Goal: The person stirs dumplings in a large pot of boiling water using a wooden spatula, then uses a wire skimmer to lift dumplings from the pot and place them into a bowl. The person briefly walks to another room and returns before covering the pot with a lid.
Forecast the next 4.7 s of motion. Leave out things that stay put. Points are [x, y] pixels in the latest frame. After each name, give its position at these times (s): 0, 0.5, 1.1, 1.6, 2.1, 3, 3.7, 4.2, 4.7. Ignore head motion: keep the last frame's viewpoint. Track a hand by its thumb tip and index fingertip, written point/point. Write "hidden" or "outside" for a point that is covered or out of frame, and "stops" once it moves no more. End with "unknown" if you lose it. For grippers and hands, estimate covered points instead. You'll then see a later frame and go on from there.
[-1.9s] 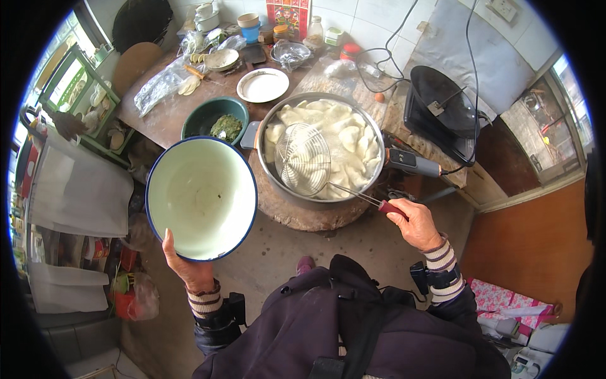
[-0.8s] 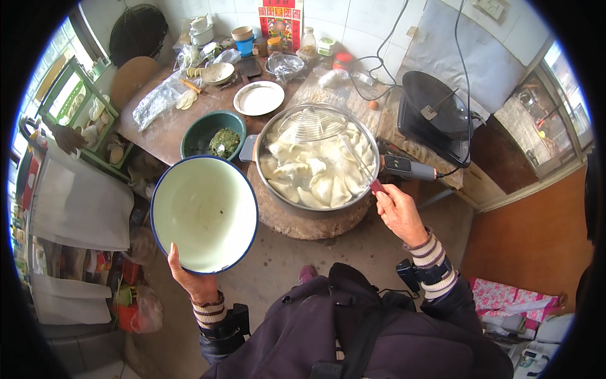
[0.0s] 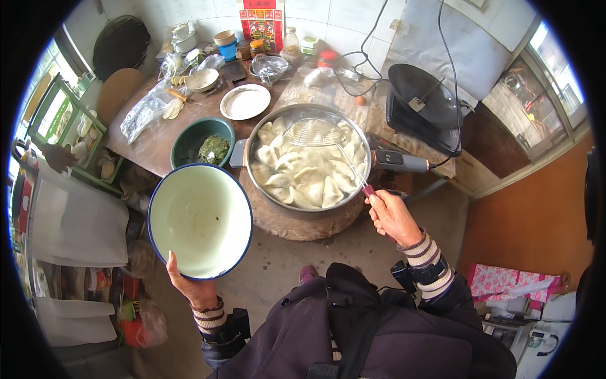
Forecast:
enamel bowl with blue rim: [200, 222] [209, 208] [220, 199] [217, 205] [214, 209] hidden hidden [197, 233] [196, 237]
wire skimmer with red handle: [323, 138] [331, 154] [358, 123] [353, 115] [338, 121] [329, 124] [309, 144] [312, 129] [294, 149]
left hand: [168, 253]/[179, 234] [174, 237]/[186, 219] [182, 227]/[194, 210] unknown
right hand: [371, 197]/[367, 206] [385, 223]/[375, 231] [397, 241]/[393, 234] [399, 230]/[387, 221] [389, 230]/[382, 218] [384, 219]/[379, 207] [377, 219]/[379, 198] [377, 214]/[382, 191] [359, 219]/[360, 195]

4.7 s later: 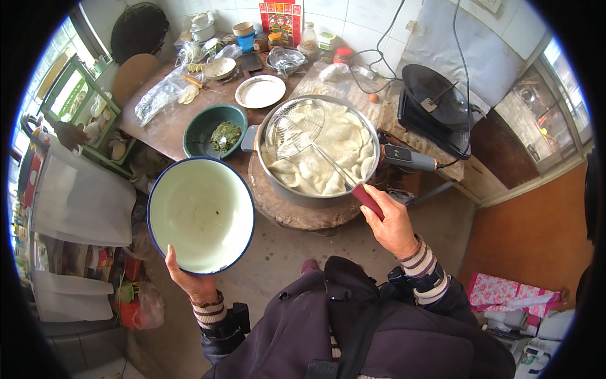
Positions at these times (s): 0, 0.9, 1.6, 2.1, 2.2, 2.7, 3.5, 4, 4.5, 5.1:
enamel bowl with blue rim: [201, 216] [204, 213] [212, 206] [205, 211] [204, 212] [197, 217] [211, 201] [214, 202] [204, 205] [208, 211]
wire skimmer with red handle: [304, 135] [313, 151] [344, 147] [319, 129] [309, 128] [308, 137] [346, 142] [362, 99] [336, 90] [334, 94]
left hand: [169, 247]/[179, 227] [169, 245]/[180, 225] [175, 236]/[186, 216] unknown
right hand: [364, 209]/[366, 185] [375, 215]/[374, 191] [400, 217]/[403, 195] [381, 201]/[384, 179] [373, 196]/[374, 175] [370, 195]/[370, 176] [407, 207]/[409, 188] [419, 202]/[420, 181] [398, 196]/[397, 184] [402, 181]/[398, 173]

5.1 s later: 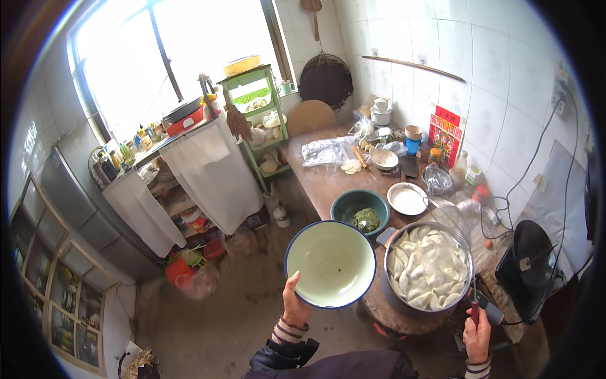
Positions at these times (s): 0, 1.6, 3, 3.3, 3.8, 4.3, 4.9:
enamel bowl with blue rim: [330, 264] [338, 269] [337, 275] [338, 276] [338, 270] [342, 264] [338, 267]
wire skimmer with red handle: [457, 232] [430, 295] [470, 250] [467, 251] [479, 240] [474, 238] [482, 246]
left hand: [296, 272]/[310, 263] [302, 275]/[315, 267] [301, 281]/[314, 273] [302, 281]/[314, 273] [302, 274]/[316, 267] [307, 267]/[322, 261] [306, 271]/[318, 265]
right hand: [468, 319]/[469, 312] [477, 348]/[476, 341] [483, 338]/[485, 327] [480, 340]/[483, 328] [479, 337]/[485, 328] [453, 333]/[459, 330] [475, 321]/[478, 321]

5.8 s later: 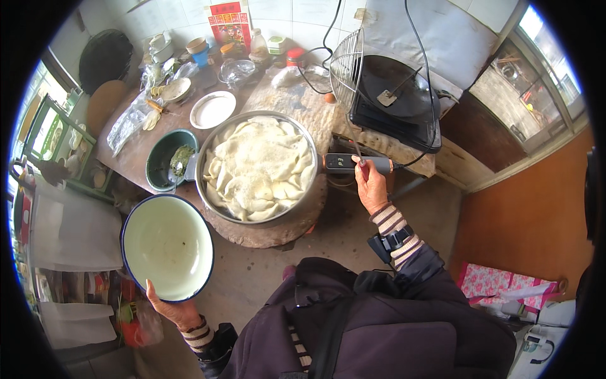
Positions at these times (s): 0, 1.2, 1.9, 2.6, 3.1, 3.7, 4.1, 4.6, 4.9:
enamel bowl with blue rim: [167, 248] [169, 250] [170, 245] [172, 237] [177, 227] [370, 200] [467, 206] [482, 165] [481, 143]
wire skimmer with red handle: [347, 85] [334, 82] [316, 98] [297, 105] [328, 99] [515, 163] [510, 191] [497, 187] [493, 161]
left hand: [147, 281]/[154, 263] [148, 283]/[155, 264] [149, 276]/[155, 258] [148, 267]/[155, 247] [144, 257]/[156, 238] [316, 211]/[337, 194] [450, 196]/[453, 195] [471, 153]/[470, 156] [473, 132]/[471, 136]
right hand: [357, 166]/[359, 162] [354, 166]/[356, 160] [367, 188]/[363, 197] [364, 211]/[366, 199] [370, 227]/[370, 213] [479, 259]/[479, 254] [506, 262]/[511, 256] [506, 202]/[507, 197] [502, 171]/[502, 169]

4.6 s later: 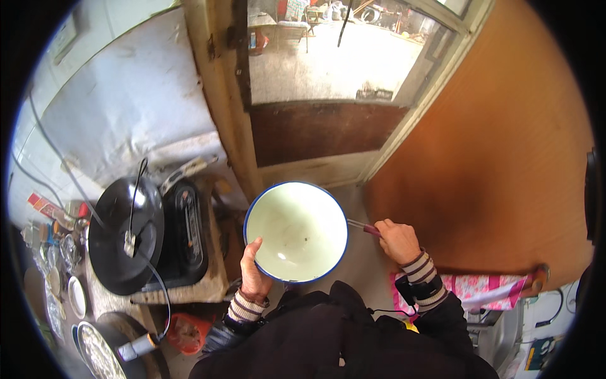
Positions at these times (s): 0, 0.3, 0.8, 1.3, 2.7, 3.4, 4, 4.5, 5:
enamel bowl with blue rim: [295, 232] [293, 182] [288, 137] [288, 120] [268, 106] [253, 115] [254, 79] [260, 61] [249, 76]
wire skimmer with red handle: [356, 225] [342, 177] [316, 142] [320, 135] [318, 93] [304, 104] [323, 59] [330, 52] [322, 55]
wooden screen door: [327, 81] [327, 81] [327, 81] [331, 59] [377, 52] [376, 63] [386, 75] [389, 70] [383, 67]
left hand: [256, 239]/[271, 230] [259, 189]/[272, 184] [267, 142]/[268, 144] [265, 121]/[268, 126] [250, 105]/[255, 107] [233, 117]/[240, 117] [239, 79]/[244, 81] [246, 59]/[248, 63] [237, 78]/[237, 81]
right hand: [382, 237]/[380, 229] [365, 181]/[363, 178] [336, 138]/[335, 138] [333, 132]/[331, 132] [352, 106]/[355, 106] [337, 120]/[340, 118] [347, 69]/[348, 70] [352, 55]/[353, 57] [341, 53]/[343, 55]

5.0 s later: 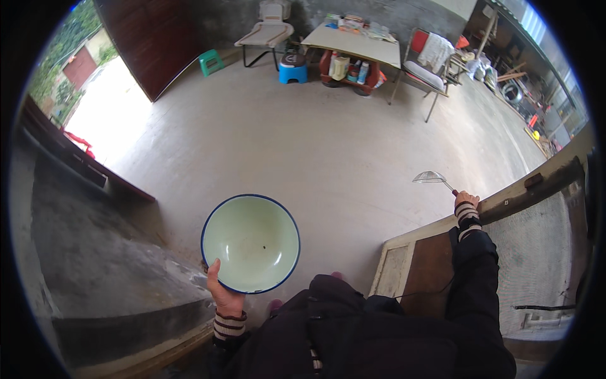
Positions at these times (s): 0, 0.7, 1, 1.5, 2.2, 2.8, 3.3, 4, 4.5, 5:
enamel bowl with blue rim: [251, 244] [250, 336] [256, 373] outside hidden hidden hidden hidden hidden hidden
wire skimmer with red handle: [434, 179] [297, 260] [299, 303] [278, 376] outside hidden hidden hidden [68, 356] [68, 353]
left hand: [214, 261]/[227, 246] [215, 345]/[228, 330] outside/[235, 369] outside unknown
right hand: [461, 196]/[461, 198] [334, 287]/[340, 281] [328, 315]/[330, 311] [290, 378]/[294, 375] outside unknown

